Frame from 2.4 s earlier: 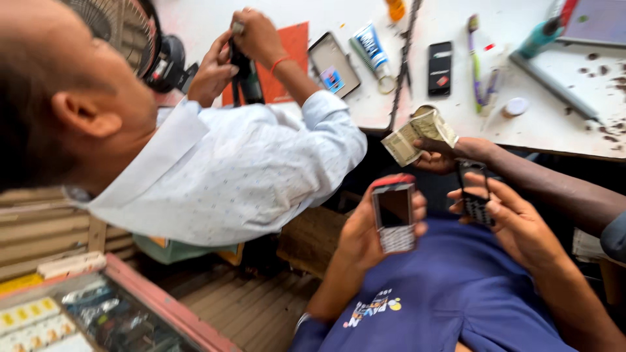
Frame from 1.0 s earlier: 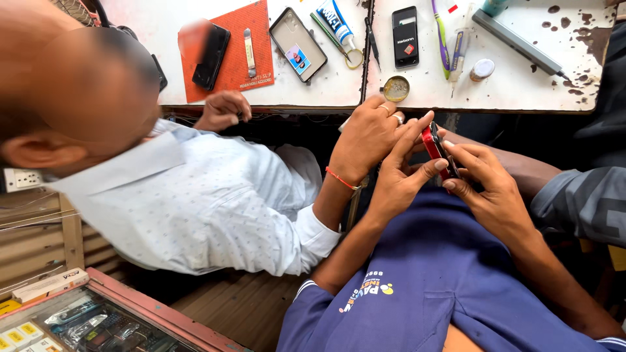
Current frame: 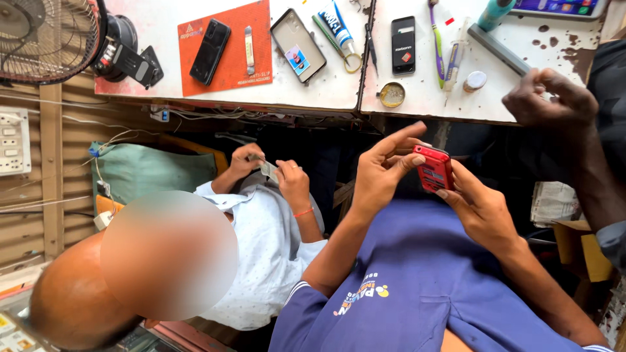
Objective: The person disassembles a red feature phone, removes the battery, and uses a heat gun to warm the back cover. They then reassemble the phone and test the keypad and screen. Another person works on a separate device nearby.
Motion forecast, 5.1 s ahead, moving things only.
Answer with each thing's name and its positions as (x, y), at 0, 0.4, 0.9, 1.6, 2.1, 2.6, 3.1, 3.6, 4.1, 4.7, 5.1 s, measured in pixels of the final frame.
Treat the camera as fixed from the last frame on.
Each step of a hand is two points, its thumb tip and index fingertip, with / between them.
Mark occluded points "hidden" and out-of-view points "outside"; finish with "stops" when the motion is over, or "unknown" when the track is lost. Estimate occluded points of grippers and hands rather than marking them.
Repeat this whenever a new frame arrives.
red feature phone: (433, 168) (439, 166) (448, 159) (430, 155) (434, 157) (424, 145) (405, 146) (361, 127) (364, 128) (393, 131) (392, 130)
black phone front faceplate: (442, 160) (441, 159) (436, 155) (428, 149) hidden hidden hidden hidden hidden hidden hidden
left hand: (422, 157)/(423, 131) (434, 169)/(431, 153) (425, 165)/(429, 143) (409, 160)/(413, 143) (419, 159)/(415, 143) (416, 155)/(407, 130) (391, 148)/(388, 136) (359, 142)/(350, 126) (352, 130)/(356, 119) (378, 131)/(384, 120) (380, 131)/(383, 120)
right hand: (440, 192)/(445, 157) (446, 170)/(456, 153) (465, 165)/(478, 148) (441, 168)/(448, 145) (442, 160)/(451, 144) (448, 141)/(452, 129) (422, 111)/(420, 105) (414, 46)/(415, 41) (416, 56)/(407, 53) (393, 118)/(386, 113) (395, 128)/(389, 116)

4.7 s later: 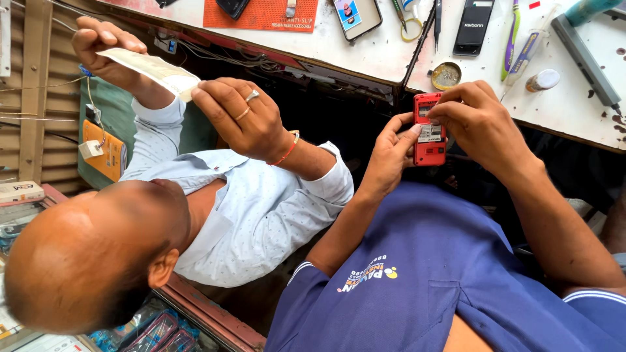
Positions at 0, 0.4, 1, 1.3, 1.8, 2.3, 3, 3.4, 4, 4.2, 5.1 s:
red feature phone: (429, 130) (428, 129) (422, 128) (422, 134) (408, 132) (410, 136) (417, 137) (416, 136) (414, 139) (430, 148) (437, 160)
small SIM card: hidden hidden hidden hidden (435, 133) (438, 138) (438, 142) (443, 142) (445, 142) (446, 143) (446, 153)
left hand: (415, 127)/(422, 116) (416, 128)/(420, 115) (418, 125)/(413, 118) (423, 127)/(414, 117) (429, 132)/(409, 117) (430, 140)/(414, 122) (439, 144)/(421, 123) (440, 143)/(421, 127) (438, 143)/(420, 128) (434, 144)/(431, 122) (438, 158)/(440, 136)
right hand: (438, 118)/(432, 110) (438, 129)/(435, 115) (428, 129)/(430, 116) (439, 125)/(438, 120) (442, 132)/(438, 123) (446, 141)/(443, 131) (447, 148)/(446, 138) (449, 145)/(447, 138) (451, 144)/(451, 141) (452, 150)/(461, 142) (454, 163)/(455, 154)

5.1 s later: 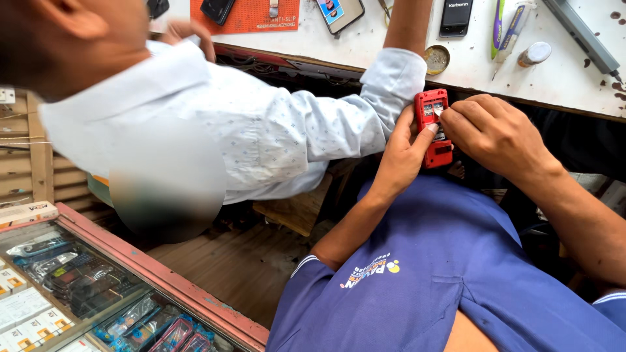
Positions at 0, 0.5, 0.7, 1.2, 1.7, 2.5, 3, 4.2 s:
red feature phone: (433, 128) (436, 132) (434, 132) (434, 133) (431, 131) (429, 134) (430, 133) (445, 138)
small SIM card: (438, 110) (440, 117) (440, 118) (441, 117) hidden hidden (437, 117) (453, 122)
left hand: (433, 125)/(434, 104) (432, 127)/(437, 109) (430, 126)/(434, 106) (436, 126)/(434, 107) (434, 124)/(432, 107) (433, 125)/(430, 115) (434, 125)/(434, 109) (448, 134)/(447, 113)
right hand: (449, 126)/(448, 115) (458, 130)/(443, 118) (448, 135)/(443, 120) (450, 139)/(440, 120) (446, 148)/(438, 117) (439, 149)/(436, 121) (448, 140)/(446, 117) (459, 128)/(462, 119)

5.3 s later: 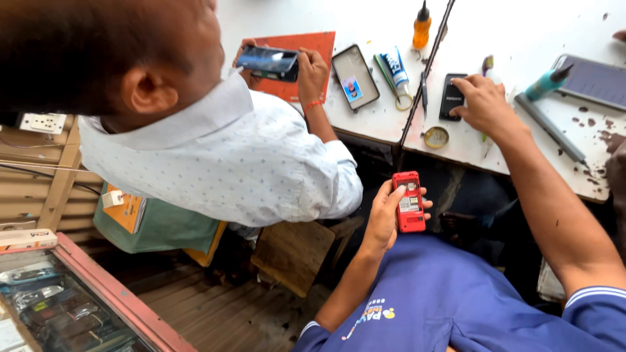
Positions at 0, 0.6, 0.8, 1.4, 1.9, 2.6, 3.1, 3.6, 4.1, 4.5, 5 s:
red feature phone: (409, 201) (420, 189) (427, 188) (438, 190) (442, 198) (435, 205) (461, 200) (446, 233) (418, 206) (421, 202) (424, 179)
black Karbonn battery: (453, 95) (462, 148) (455, 187) (443, 192) (443, 193) (436, 200) (457, 200) (446, 239) (417, 214) (419, 210) (425, 186)
small SIM card: (412, 186) (420, 173) (425, 173) hidden hidden hidden hidden hidden hidden hidden hidden
left hand: (401, 187)/(411, 180) (407, 175)/(419, 168) (413, 175)/(424, 164) (422, 175)/(439, 166) (426, 182)/(441, 173) (430, 194)/(436, 184) (445, 202)/(438, 188) (449, 234)/(451, 213) (403, 186)/(422, 173) (401, 180)/(422, 166) (401, 166)/(421, 153)
right hand: (453, 114)/(455, 80) (473, 157)/(477, 142) (465, 194)/(465, 179) (442, 216)/(449, 197) (444, 216)/(443, 196) (435, 214)/(453, 184) (479, 211)/(488, 193) (467, 217)/(462, 199) (459, 118)/(459, 118) (458, 119)/(459, 119) (434, 216)/(428, 206)

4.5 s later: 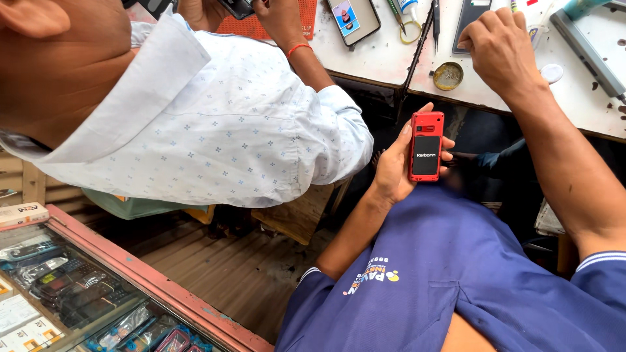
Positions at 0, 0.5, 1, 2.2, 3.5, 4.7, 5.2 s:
red feature phone: (426, 147) (429, 120) (435, 124) (437, 125) (443, 126) (439, 131) (434, 133)
black Karbonn battery: (425, 155) (432, 127) (438, 130) (438, 131) (445, 133) (441, 138) (436, 140)
grey electric screwdriver: (587, 53) (587, 53) (587, 53) (582, 70) (545, 165) (528, 168) (503, 168)
left hand: (405, 123)/(429, 105) (404, 106)/(427, 90) (410, 109)/(436, 97) (411, 107)/(445, 101) (417, 108)/(447, 97) (417, 114)/(434, 93) (414, 114)/(435, 100)
right hand: (470, 45)/(471, 45) (443, 161)/(437, 151) (444, 162)/(436, 155) (583, 96)/(596, 81) (479, 166)/(520, 153) (466, 168)/(506, 155) (453, 171)/(481, 150)

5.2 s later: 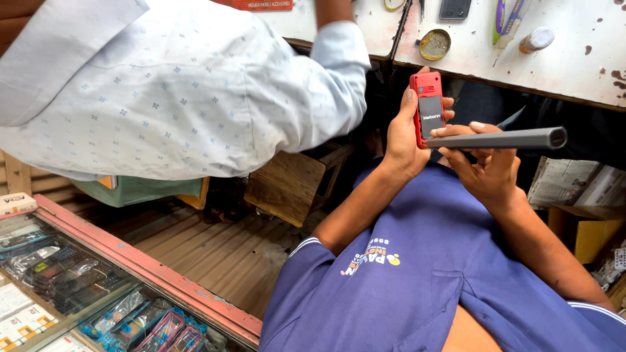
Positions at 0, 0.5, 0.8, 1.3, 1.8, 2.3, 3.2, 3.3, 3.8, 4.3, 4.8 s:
red feature phone: (428, 110) (416, 99) (411, 94) (406, 85) (406, 95) (401, 91) (403, 91) (402, 88) (406, 85) stops
black Karbonn battery: (430, 116) (418, 102) (414, 100) (410, 93) (409, 102) (404, 98) (405, 98) (405, 95) (410, 93) stops
grey electric screwdriver: (499, 140) (567, 23) (561, 19) (546, 78) (494, 37) (476, 29) (467, 24) (467, 35) (465, 76) (548, 70) (539, 92)
left hand: (406, 90)/(428, 74) (424, 109)/(415, 79) (427, 119)/(412, 76) (425, 111)/(405, 70) (427, 116)/(403, 78) (423, 115)/(400, 76) (426, 112)/(404, 78) (426, 110)/(403, 75) (433, 107)/(407, 72) stops
right hand: (448, 147)/(476, 123) (518, 32)/(556, 14) (508, 36)/(538, 16) (513, 80)/(548, 72) (486, 68)/(493, 66) (476, 57)/(480, 57) (469, 55)/(481, 56) (460, 72)/(468, 73) (439, 105)/(445, 103) (508, 89)/(532, 56) (480, 103)/(515, 79)

